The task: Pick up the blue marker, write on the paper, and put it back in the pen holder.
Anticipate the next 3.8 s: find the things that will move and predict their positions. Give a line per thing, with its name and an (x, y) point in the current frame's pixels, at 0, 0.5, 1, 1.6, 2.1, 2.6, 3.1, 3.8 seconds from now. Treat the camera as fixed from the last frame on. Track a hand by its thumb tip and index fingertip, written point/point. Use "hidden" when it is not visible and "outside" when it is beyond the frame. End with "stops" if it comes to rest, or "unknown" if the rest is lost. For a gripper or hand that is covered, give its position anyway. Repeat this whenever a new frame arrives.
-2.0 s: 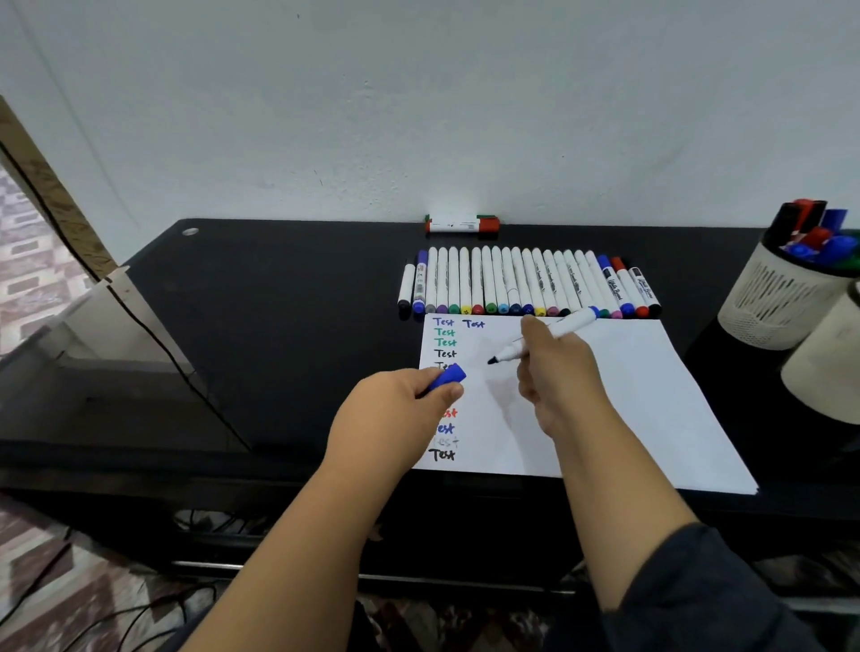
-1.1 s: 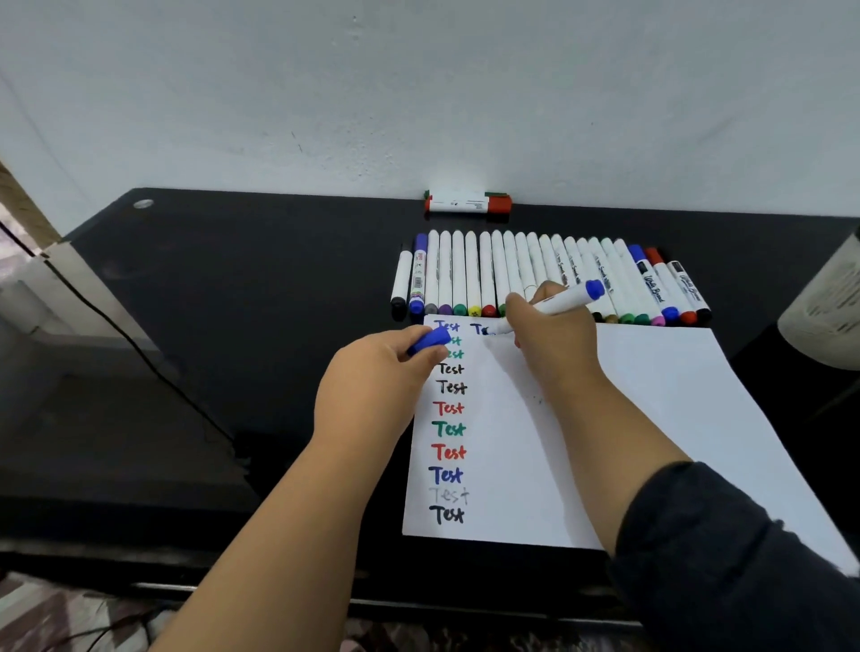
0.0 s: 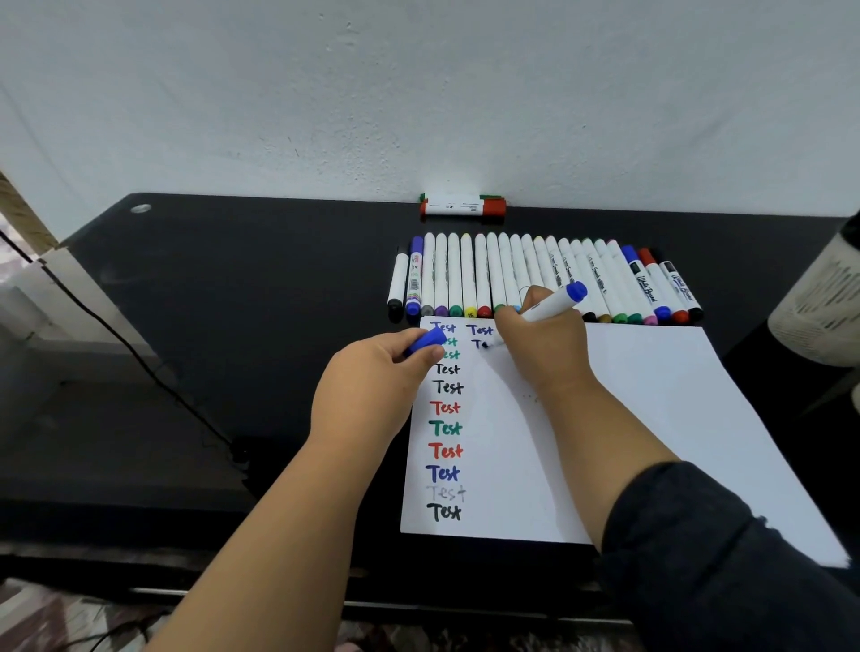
blue marker: (537, 312) (543, 310) (559, 307) (595, 329) (573, 361) (562, 353) (594, 303) outside
blue marker cap: (427, 341) (429, 343) (438, 351) (473, 376) (486, 392) (483, 380) (546, 320) outside
left hand: (437, 336)/(423, 315) (439, 339)/(422, 316) (446, 349)/(434, 323) (488, 382)/(482, 351) (503, 399)/(501, 368) (499, 381)/(494, 355) (565, 318)/(559, 302) (699, 328)/(650, 273)
right hand: (511, 310)/(532, 320) (521, 312)/(539, 321) (531, 306)/(550, 316) (549, 319)/(573, 332) (516, 349)/(562, 368) (506, 339)/(531, 360) (613, 306)/(591, 261) outside

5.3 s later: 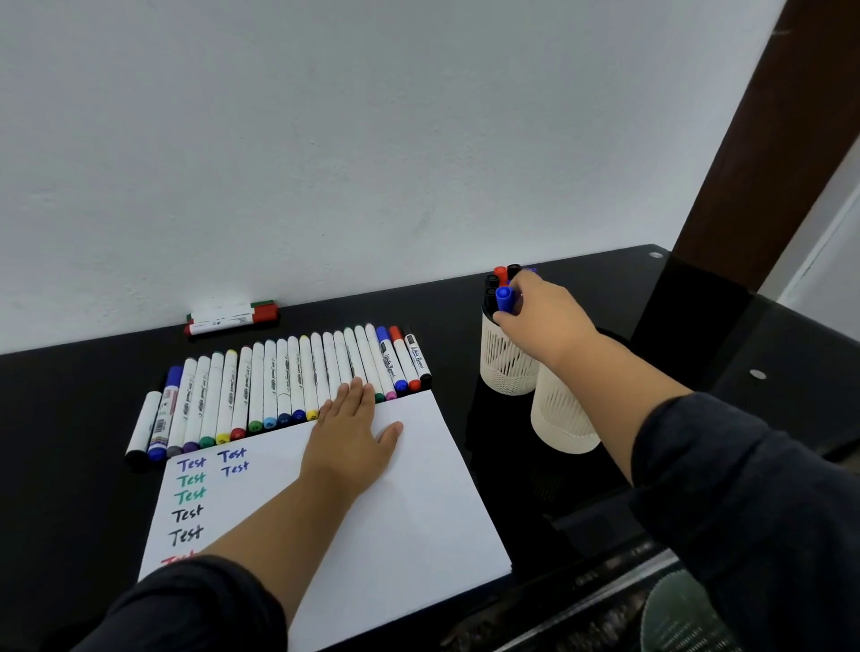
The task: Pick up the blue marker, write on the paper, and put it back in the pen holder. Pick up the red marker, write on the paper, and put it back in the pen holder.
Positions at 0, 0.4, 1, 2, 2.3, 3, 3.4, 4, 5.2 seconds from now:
red marker: (231, 321) (231, 321) (231, 321) (231, 321) (221, 324) (219, 332) (241, 389) (237, 485) (217, 494)
red marker cap: (266, 315) (266, 315) (266, 315) (266, 315) (264, 332) (258, 390) (252, 440) (202, 556) (184, 559)
left hand: (395, 412)/(365, 371) (394, 413)/(366, 372) (362, 420)/(338, 378) (233, 425)/(212, 376) (230, 425)/(212, 373) (228, 426)/(210, 380) (237, 457)/(225, 411) (201, 565)/(204, 534) (177, 566)/(191, 576)
right hand: (499, 309)/(508, 296) (494, 312)/(512, 319) (434, 286)/(441, 275) (242, 335)/(241, 321) (233, 327)/(229, 314) (228, 340)/(230, 327) (211, 390)/(224, 381) (183, 474)/(190, 485) (195, 481)/(184, 508)

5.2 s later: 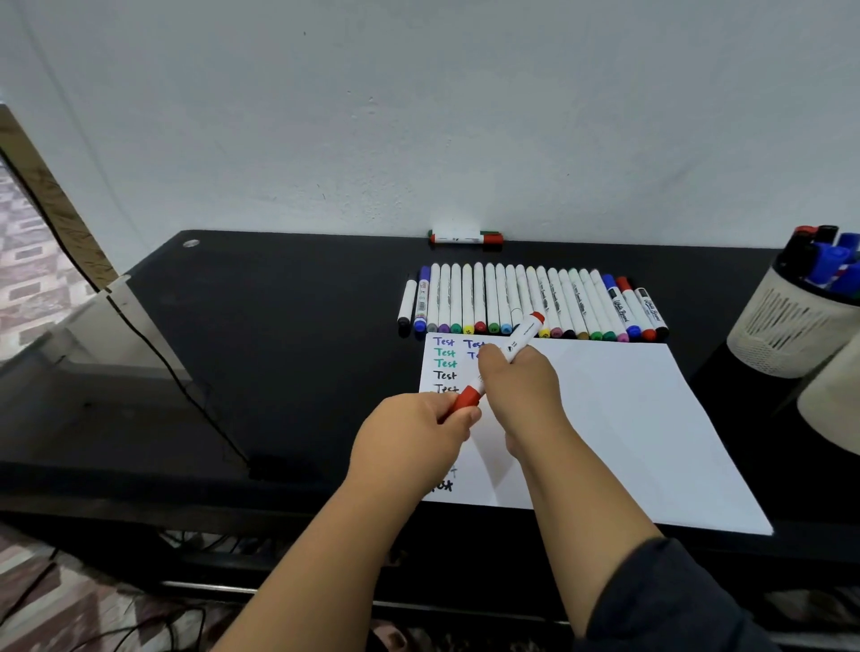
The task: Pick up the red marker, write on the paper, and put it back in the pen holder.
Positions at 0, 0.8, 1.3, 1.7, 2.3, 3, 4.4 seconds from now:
red marker: (497, 360) (485, 355) (524, 342) (537, 329) (522, 340) (525, 342) (542, 337)
red marker cap: (464, 401) (453, 396) (434, 392) (422, 349) (428, 362) stops
left hand: (476, 399)/(473, 414) (457, 393)/(464, 414) (447, 389)/(432, 372) (437, 349)/(422, 325) (440, 358)/(427, 341) (440, 361)/(429, 342) (443, 367)/(430, 346)
right hand: (484, 344)/(480, 360) (470, 340)/(462, 349) (510, 330)/(503, 347) (500, 317)/(513, 332) (494, 330)/(507, 345) (502, 339)/(518, 348) (518, 335)/(533, 343)

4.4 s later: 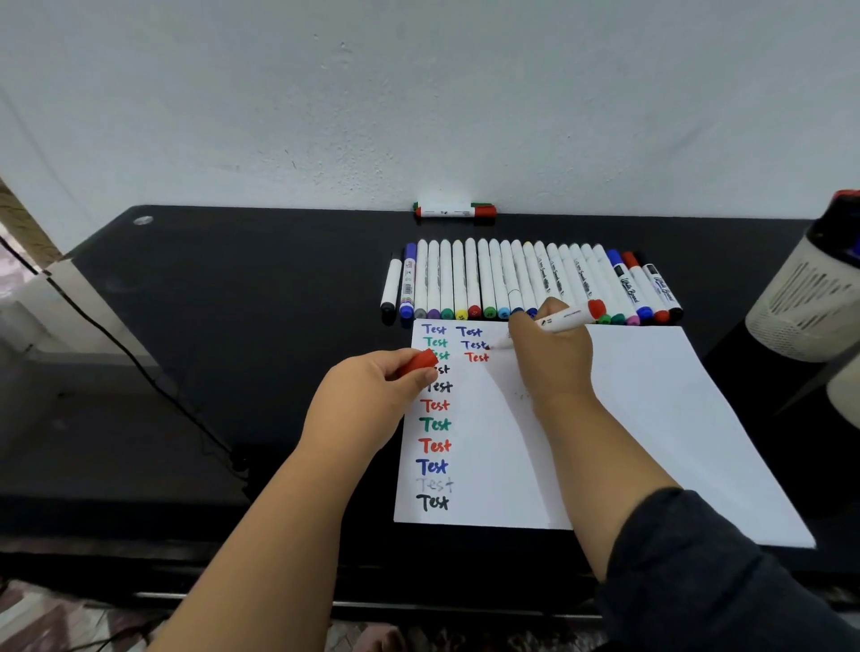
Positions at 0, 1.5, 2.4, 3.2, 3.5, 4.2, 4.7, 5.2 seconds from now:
red marker: (548, 324) (518, 331) (554, 321) outside outside outside outside outside
red marker cap: (419, 362) (456, 362) (514, 339) outside outside outside outside outside
left hand: (434, 361)/(418, 337) (471, 366)/(471, 353) (533, 334)/(526, 352) (673, 333)/(634, 286) (650, 336)/(616, 289) (651, 335)/(620, 286) (653, 335)/(625, 285) (527, 303)/(510, 260)
right hand: (519, 322)/(538, 331) (486, 315)/(478, 315) (568, 316)/(553, 279) outside outside outside outside/(853, 211) (639, 227)/(621, 209)

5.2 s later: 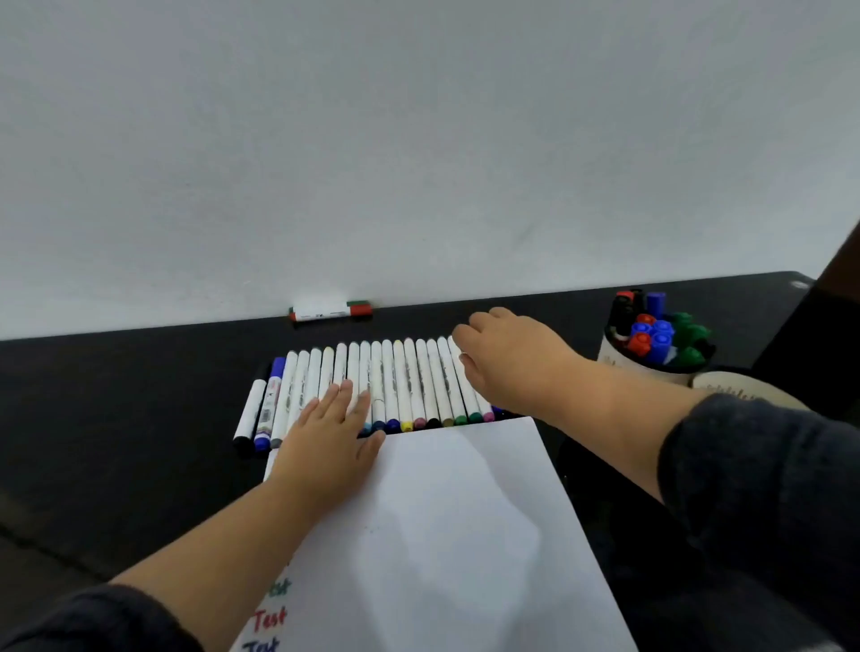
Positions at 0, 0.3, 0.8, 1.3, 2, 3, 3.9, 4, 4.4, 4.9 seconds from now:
red whiteboard marker: (331, 313) (331, 313) (331, 313) (329, 318) (332, 320) (299, 475) (342, 508) (339, 510) (342, 507) (319, 512)
red marker cap: (360, 311) (360, 311) hidden hidden hidden (319, 494) (335, 524) (333, 527) (342, 519) (326, 520)
left hand: (381, 419)/(365, 372) (311, 419)/(301, 369) (305, 431)/(297, 377) (305, 431)/(296, 377) (302, 430)/(291, 376) (269, 573)/(276, 564) (308, 601)/(312, 591) (309, 605)/(308, 611) (303, 592)/(307, 621) (280, 591)/(283, 621)
right hand: (458, 345)/(446, 325) (370, 338)/(360, 322) (335, 322)/(326, 309) (348, 317)/(337, 307) (344, 320)/(338, 310) (271, 478)/(259, 501) (306, 494)/(304, 513) (306, 494)/(301, 518) (323, 497)/(320, 526) (305, 499)/(295, 536)

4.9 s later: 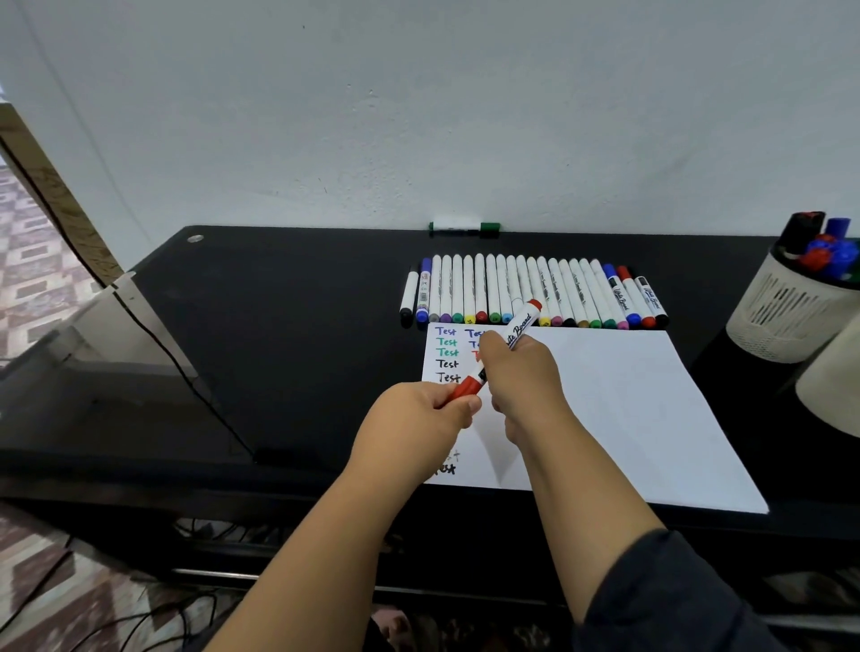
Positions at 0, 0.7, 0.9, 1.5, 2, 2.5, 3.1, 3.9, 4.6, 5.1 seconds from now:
red whiteboard marker: (499, 350) (479, 345) (475, 345) (539, 318) (529, 333) (517, 340) (526, 339) (533, 338) (540, 326) (511, 330)
red marker cap: (465, 389) (446, 387) (442, 387) (422, 358) (429, 351) (428, 351) (428, 352) (430, 353) (450, 364) (452, 359)
left hand: (477, 390)/(476, 412) (458, 389)/(461, 420) (451, 392)/(456, 423) (437, 358)/(423, 334) (438, 346)/(426, 330) (437, 348)/(428, 333) (437, 349)/(428, 333) (439, 351)/(431, 337) (458, 366)/(451, 348) (465, 362)/(461, 339)
right hand: (489, 338)/(487, 357) (468, 341)/(463, 355) (461, 341)/(455, 357) (506, 305)/(508, 314) (505, 325)/(519, 337) (495, 332)/(512, 345) (504, 337)/(521, 345) (513, 335)/(527, 343) (507, 322)/(526, 327) (473, 305)/(498, 332)

